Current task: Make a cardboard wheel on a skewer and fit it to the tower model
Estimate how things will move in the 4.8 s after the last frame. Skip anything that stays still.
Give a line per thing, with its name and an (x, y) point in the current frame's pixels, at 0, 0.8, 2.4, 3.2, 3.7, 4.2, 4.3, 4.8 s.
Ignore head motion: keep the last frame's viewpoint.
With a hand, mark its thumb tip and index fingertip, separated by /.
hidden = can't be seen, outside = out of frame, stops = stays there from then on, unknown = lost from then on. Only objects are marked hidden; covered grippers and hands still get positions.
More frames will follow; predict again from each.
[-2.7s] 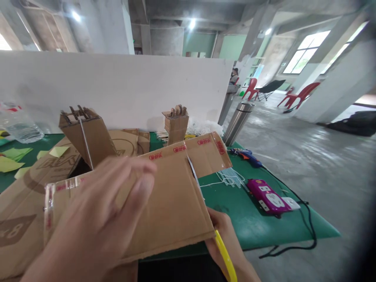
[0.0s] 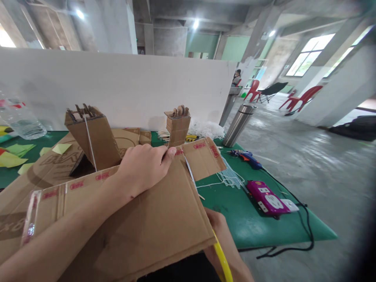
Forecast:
large cardboard sheet with red tape: (126, 215) (127, 217) (129, 208) (120, 210) (125, 219) (120, 219) (120, 221) (124, 219)
scissors with yellow and red handles: (214, 239) (211, 226) (213, 248) (211, 238) (212, 242) (210, 246) (213, 259) (208, 241)
left hand: (173, 149)/(163, 161) (173, 151)/(163, 162) (158, 137)/(157, 144) (160, 143)/(155, 152) (166, 151)/(161, 160) stops
right hand: (187, 218)/(193, 233) (189, 225)/(194, 238) (193, 236)/(194, 248) (192, 233)/(196, 247) (185, 225)/(187, 232) (184, 222)/(186, 232) (183, 219)/(186, 231) (183, 228)/(187, 234)

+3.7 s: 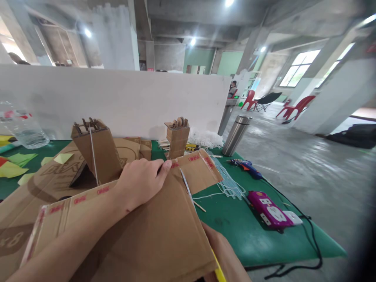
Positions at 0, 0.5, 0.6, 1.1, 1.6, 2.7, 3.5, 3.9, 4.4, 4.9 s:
scissors with yellow and red handles: (214, 257) (213, 264) (217, 279) (211, 257) (212, 263) (218, 259) (223, 273) (220, 259) (218, 250) (208, 243)
left hand: (167, 161)/(162, 170) (169, 163)/(163, 172) (169, 163)/(164, 171) (167, 162)/(163, 171) (165, 163)/(159, 171) (172, 161)/(165, 172) (171, 160)/(164, 171) (174, 163)/(166, 174) (177, 168)/(166, 179) (173, 166)/(163, 177)
right hand: (186, 238)/(188, 246) (185, 234)/(188, 246) (184, 232)/(188, 244) (185, 241)/(189, 248) (186, 243)/(189, 258) (185, 230)/(185, 228) (165, 127)/(165, 128) (172, 123)/(168, 124) (186, 218)/(185, 211) (182, 229)/(181, 239)

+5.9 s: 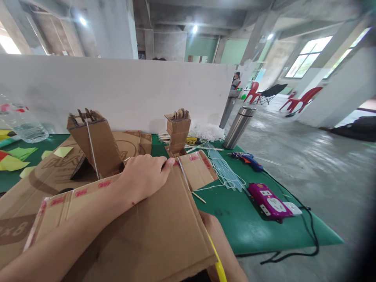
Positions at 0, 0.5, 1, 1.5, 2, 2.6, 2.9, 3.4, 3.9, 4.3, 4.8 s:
large cardboard sheet with red tape: (123, 225) (124, 231) (109, 224) (96, 223) (101, 225) (102, 234) (97, 234) (94, 233) (102, 227) stops
scissors with yellow and red handles: (208, 235) (199, 213) (222, 207) (224, 189) (219, 185) stops
small square cardboard piece: hidden hidden (181, 172) (181, 172) (181, 172) (180, 167) (188, 165) (179, 183) (179, 175) (176, 177) (177, 180)
yellow patterned pencil: hidden hidden (166, 168) (166, 168) (166, 168) (166, 168) (166, 168) (166, 168) (177, 165) (214, 159) (206, 164)
left hand: (171, 160)/(161, 171) (175, 168)/(167, 178) (171, 165)/(161, 173) (163, 172)/(152, 183) (171, 177)/(161, 182) (184, 191)/(170, 193) (173, 189)/(168, 188) (169, 193)/(175, 183) (179, 202)/(177, 183) (176, 203)/(175, 184) (173, 206)/(174, 187)
right hand: (188, 219)/(180, 220) (187, 212)/(187, 222) (202, 199)/(217, 218) (220, 189)/(227, 194) (218, 185)/(222, 184) (180, 177)/(186, 159) (196, 172)/(189, 168) (201, 199)/(184, 189) (191, 168)/(192, 172) (203, 164)/(207, 165) (184, 167)/(182, 180)

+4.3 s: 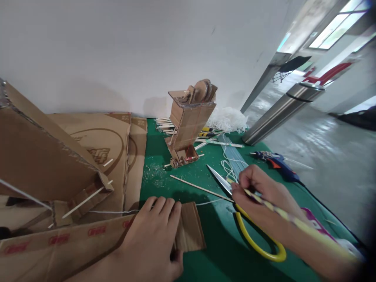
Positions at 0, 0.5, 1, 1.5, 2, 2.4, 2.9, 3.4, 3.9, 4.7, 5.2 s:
yellow patterned pencil: (288, 217) (247, 203) (257, 215) (246, 200) (244, 202) (245, 201) (244, 201) (243, 198) (243, 198) (240, 202) (239, 200)
left hand: (182, 246)/(179, 205) (177, 251)/(178, 208) stops
right hand: (229, 186)/(237, 188) (197, 189)/(191, 203) (198, 188)/(196, 214) (194, 189)/(209, 210) (190, 192)/(206, 212) (193, 191)/(208, 210) (192, 191)/(209, 209) (195, 191)/(211, 208) (194, 190)/(210, 208) (190, 191)/(206, 209) (190, 191)/(206, 209)

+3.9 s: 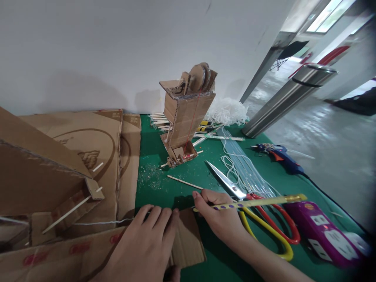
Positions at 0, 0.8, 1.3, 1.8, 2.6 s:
yellow patterned pencil: (250, 204) (247, 208) (246, 206) (242, 206) (245, 199)
right hand: (194, 192)/(212, 211) (190, 193)/(208, 213) (189, 193)/(208, 213) (187, 195)/(206, 214) (190, 193)/(207, 212)

